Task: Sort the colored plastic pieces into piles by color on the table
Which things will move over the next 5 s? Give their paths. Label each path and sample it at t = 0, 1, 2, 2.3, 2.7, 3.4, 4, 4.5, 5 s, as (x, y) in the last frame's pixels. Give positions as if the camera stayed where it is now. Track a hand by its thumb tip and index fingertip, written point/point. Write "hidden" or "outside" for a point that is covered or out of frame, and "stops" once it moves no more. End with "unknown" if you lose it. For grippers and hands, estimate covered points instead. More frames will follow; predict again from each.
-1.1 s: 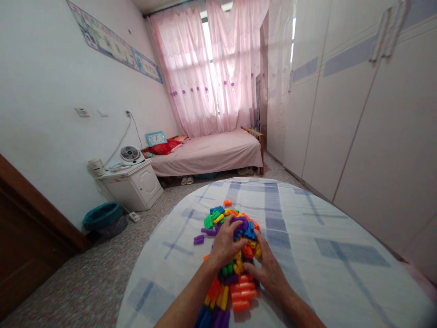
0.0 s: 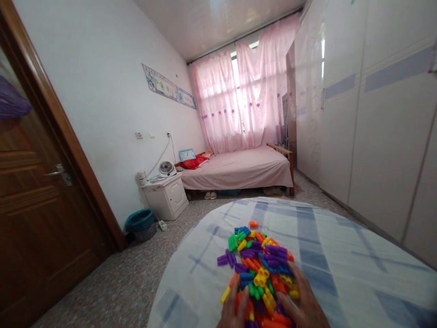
pile of colored plastic pieces: (260, 272) (264, 273) (266, 272) (264, 274) (264, 274) (267, 276) (267, 277) (269, 281) (270, 278)
small orange plastic piece: (253, 224) (253, 224) (253, 224) (253, 224) (253, 224) (253, 224) (253, 224) (266, 233) hidden
left hand: (239, 312)/(247, 285) (296, 319)/(292, 284) (284, 275)/(284, 258) (246, 233)/(246, 228) (250, 232)/(245, 228) (286, 249)/(286, 242) (253, 222)/(252, 218) (267, 235)/(268, 238) (276, 267)/(281, 260)
right hand: (280, 291)/(287, 262) (310, 275)/(304, 263) (305, 275)/(301, 263) (305, 275)/(302, 264) (292, 279)/(300, 259) (291, 280)/(298, 259) (297, 279)/(303, 262) stops

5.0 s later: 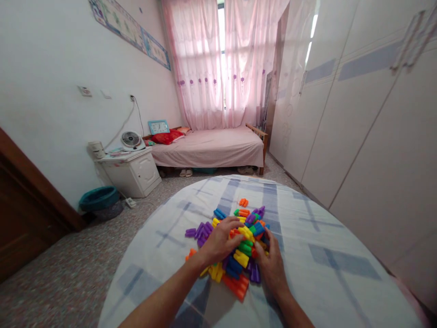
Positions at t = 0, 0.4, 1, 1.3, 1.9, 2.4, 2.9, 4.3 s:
left hand: (240, 236)/(246, 229) (202, 274)/(198, 243) (224, 241)/(220, 224) (243, 226)/(244, 212) (199, 230)/(196, 224) (227, 215)/(226, 211) (261, 221)/(262, 213) (247, 243)/(248, 228)
right hand: (258, 241)/(264, 227) (257, 242)/(262, 227) (257, 242)/(262, 227) (257, 243)/(262, 228) (258, 243)/(262, 228) (258, 244)/(263, 228) (259, 244)/(264, 228) (261, 249)/(257, 236)

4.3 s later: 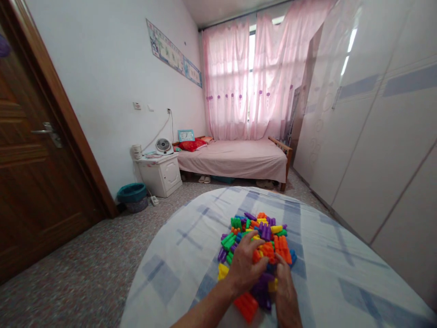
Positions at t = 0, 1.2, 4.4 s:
pile of colored plastic pieces: (257, 255) (255, 258) (258, 268)
left hand: (264, 258)/(266, 242) (219, 235)/(223, 233) (238, 236)/(240, 231)
right hand: (279, 268)/(275, 254) (253, 218)/(254, 218) unknown

